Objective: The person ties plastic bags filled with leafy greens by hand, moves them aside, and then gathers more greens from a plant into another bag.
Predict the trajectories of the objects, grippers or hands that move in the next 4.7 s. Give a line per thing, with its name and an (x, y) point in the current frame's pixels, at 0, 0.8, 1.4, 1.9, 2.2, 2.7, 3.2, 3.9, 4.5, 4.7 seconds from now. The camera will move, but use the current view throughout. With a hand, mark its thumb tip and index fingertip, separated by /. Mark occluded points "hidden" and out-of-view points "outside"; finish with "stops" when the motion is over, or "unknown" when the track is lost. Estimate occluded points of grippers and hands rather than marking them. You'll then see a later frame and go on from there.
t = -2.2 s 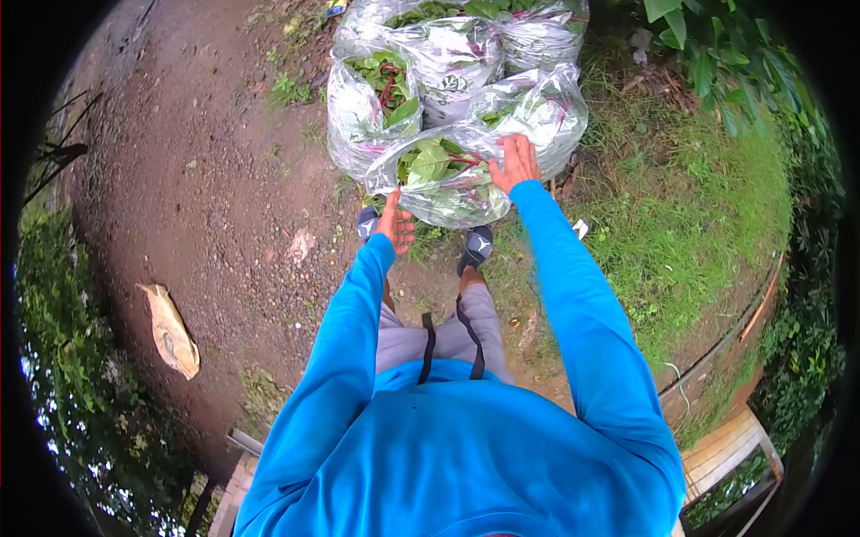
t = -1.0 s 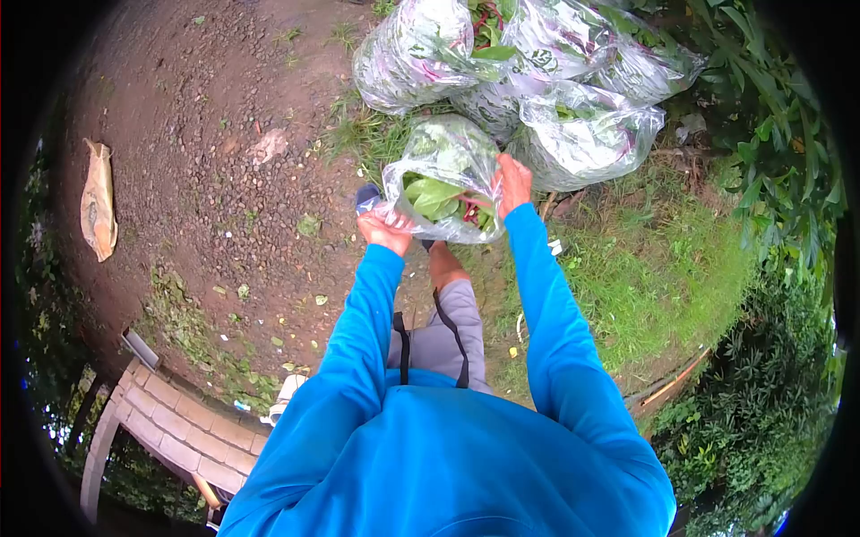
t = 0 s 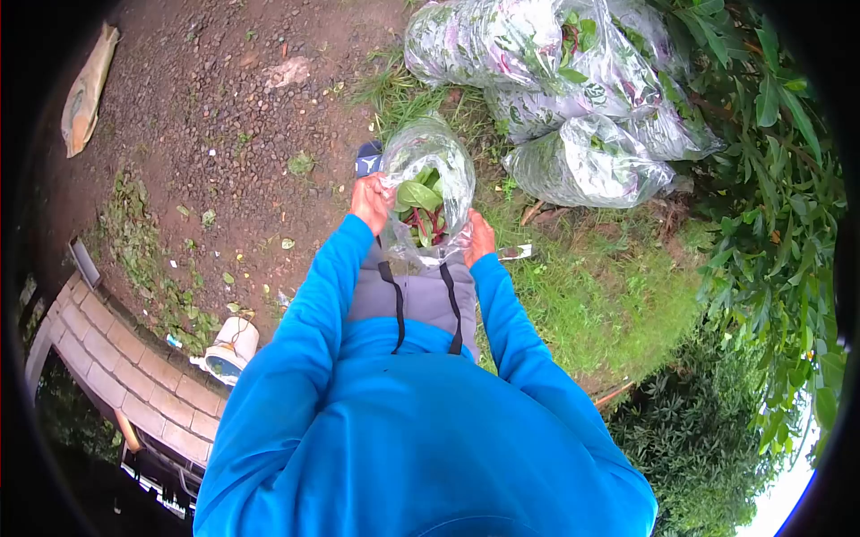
clear plastic bag of leafy greens: (427, 185) (437, 166) (440, 162) (441, 170) (443, 168) (443, 169) (451, 162) (405, 173) (414, 158) (414, 156)
left hand: (374, 179)/(380, 176) (417, 221)/(416, 215) (441, 237)/(448, 226) (440, 253)/(441, 239) (428, 264)/(429, 252) (417, 236)/(415, 227) (463, 265)/(468, 247) (454, 228)/(450, 214) (427, 213)/(432, 201) (427, 212)/(431, 201)
right hand: (473, 207)/(469, 216) (410, 180)/(406, 185) (431, 159)/(432, 159) (410, 172)/(415, 173) (406, 188)/(408, 189) (451, 202)/(450, 204) (419, 186)/(439, 191) (365, 147)/(390, 158) (407, 184)/(428, 186) (399, 178)/(409, 189)

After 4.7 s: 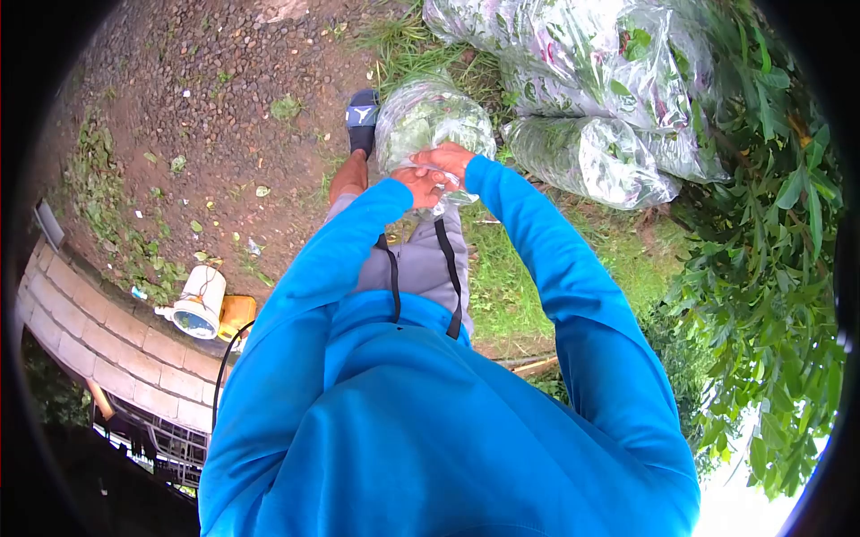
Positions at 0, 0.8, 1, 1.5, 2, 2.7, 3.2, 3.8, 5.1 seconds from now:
clear plastic bag of leafy greens: (433, 132) (463, 145) (470, 146) (475, 149) (481, 149) (482, 151) (485, 146) (448, 136) (442, 142)
left hand: (436, 193)/(440, 179) (436, 175)/(427, 174) (444, 191)/(437, 179) (458, 189)/(457, 177) (466, 169)/(458, 164) (461, 164)/(455, 161) (480, 163)/(471, 160) (439, 192)/(440, 191) (442, 196)/(437, 194)
right hand: (416, 158)/(423, 169) (429, 202)/(424, 190) (443, 199)/(448, 187) (438, 204)/(443, 203) (451, 189)/(456, 183) (455, 184)/(461, 179) (450, 185)/(453, 179) (451, 172)/(449, 182) (475, 143)/(482, 164)

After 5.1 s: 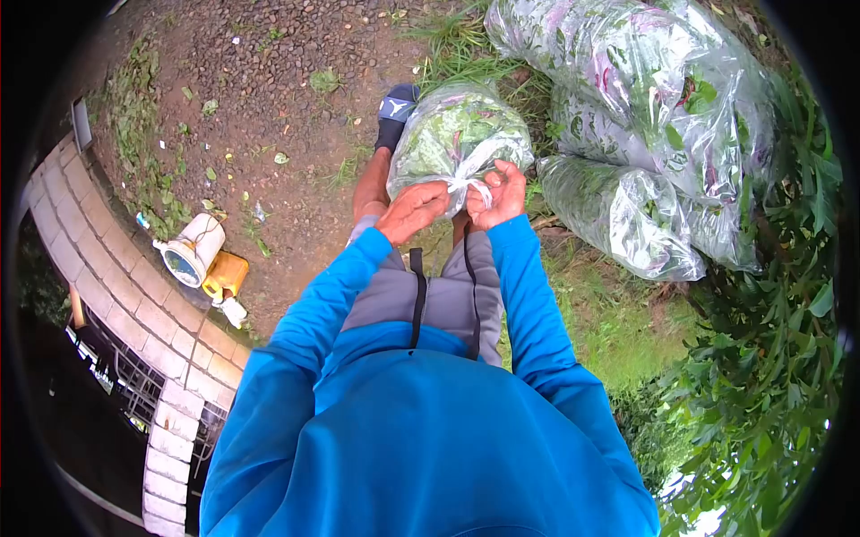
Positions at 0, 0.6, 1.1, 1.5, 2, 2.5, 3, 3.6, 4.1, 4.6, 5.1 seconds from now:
clear plastic bag of leafy greens: (460, 145) (463, 138) (466, 138) (496, 148) (505, 159) (498, 160) (492, 153) stops
left hand: (442, 205)/(438, 202) (415, 199)/(412, 201) (413, 178)/(405, 192) (443, 223)/(450, 205) (482, 212)/(479, 200) (470, 185)/(464, 187) (447, 182)/(447, 188) (437, 188)/(450, 183) (441, 189)/(451, 179) (443, 186)/(457, 176) (441, 186)/(441, 179)
right hand: (498, 157)/(500, 182) (516, 172)/(516, 193) (465, 205)/(457, 214) (460, 193)/(451, 184) (464, 199)/(455, 185) (461, 200)/(451, 197) (457, 186)/(441, 185) (443, 187)/(432, 188) (454, 186)/(443, 187) (453, 182)/(446, 180) (455, 190)/(448, 189)

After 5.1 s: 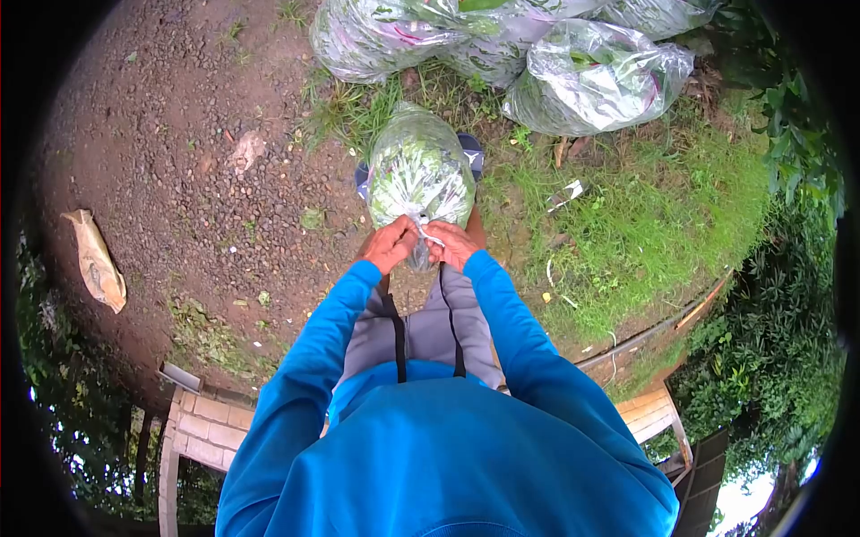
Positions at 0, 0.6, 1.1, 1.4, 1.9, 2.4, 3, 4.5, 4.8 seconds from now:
clear plastic bag of leafy greens: (419, 172) (419, 173) (418, 169) (420, 170) (420, 181) (425, 175) (425, 168) (306, 243) (306, 243)
clear plastic bag of red-stemmed greens: (390, 35) (390, 35) (390, 35) (390, 35) (390, 35) (390, 35) (390, 35) (390, 35) outside
left hand: (412, 235)/(409, 229) (420, 238)/(420, 230) (411, 215)/(417, 220) (404, 217)/(413, 224) (381, 230)/(379, 246) (419, 216)/(413, 214) (396, 197)/(407, 211) (347, 39)/(346, 29) outside
right hand: (425, 227)/(424, 229) (433, 226)/(428, 227) (443, 221)/(440, 222) (447, 217)/(444, 222) (466, 202)/(472, 211) (454, 193)/(454, 202) (429, 209)/(427, 206) outside outside

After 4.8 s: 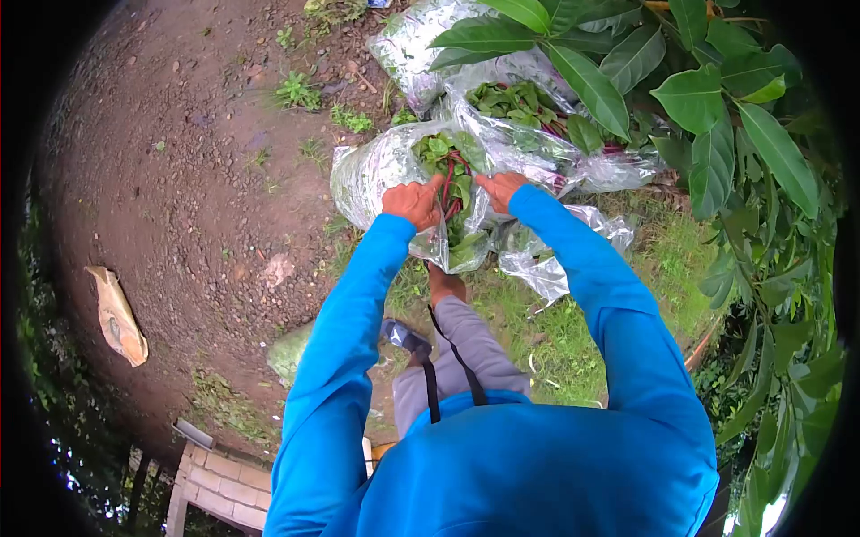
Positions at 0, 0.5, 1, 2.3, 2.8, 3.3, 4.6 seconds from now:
clear plastic bag of red-stemmed greens: (414, 185) (415, 192) (398, 201) (336, 261) (342, 256) (360, 240) (302, 273)
left hand: (433, 206)/(436, 180) (411, 217)/(419, 198) (347, 232)/(334, 236) (270, 311)/(264, 308) (273, 313)/(269, 295) (302, 311)/(310, 291) (310, 360)/(314, 365)
right hand: (494, 195)/(479, 175) (483, 194)/(473, 182) (449, 214)/(461, 208) (399, 283)/(384, 273) (376, 280)/(381, 282) (402, 253)/(408, 258) (251, 248)/(273, 242)

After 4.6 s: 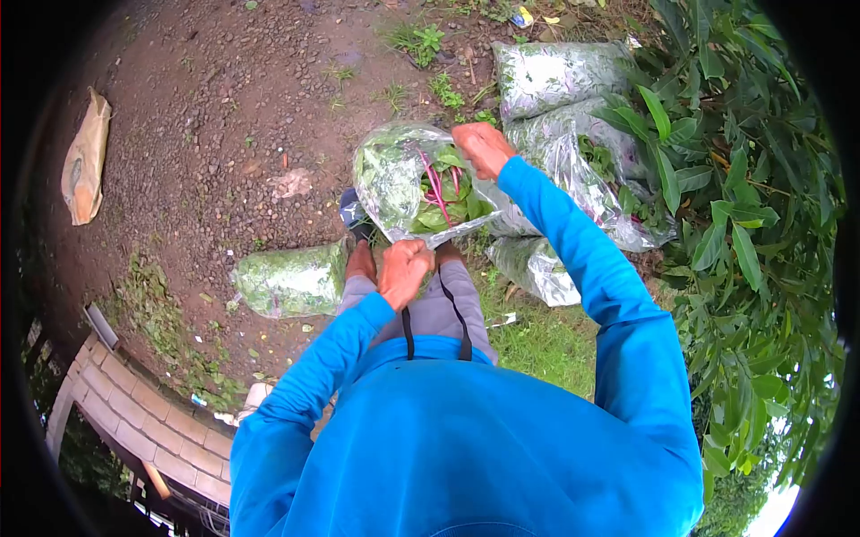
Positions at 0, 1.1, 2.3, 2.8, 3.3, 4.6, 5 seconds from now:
clear plastic bag of red-stemmed greens: (422, 184) (386, 175) (428, 173) (413, 167) (395, 160) (413, 172) (420, 172)
left hand: (427, 257)/(417, 265) (380, 201)/(376, 206) (419, 171)/(419, 183) (408, 172)/(410, 180) (388, 174)/(393, 187) (407, 209)/(395, 209) (409, 224)/(396, 223)
right hand: (453, 134)/(452, 142) (416, 168)/(415, 178) (450, 184)/(442, 186) (417, 183)/(425, 179) (403, 179)/(411, 186) (406, 219)/(413, 197) (409, 228)/(417, 203)

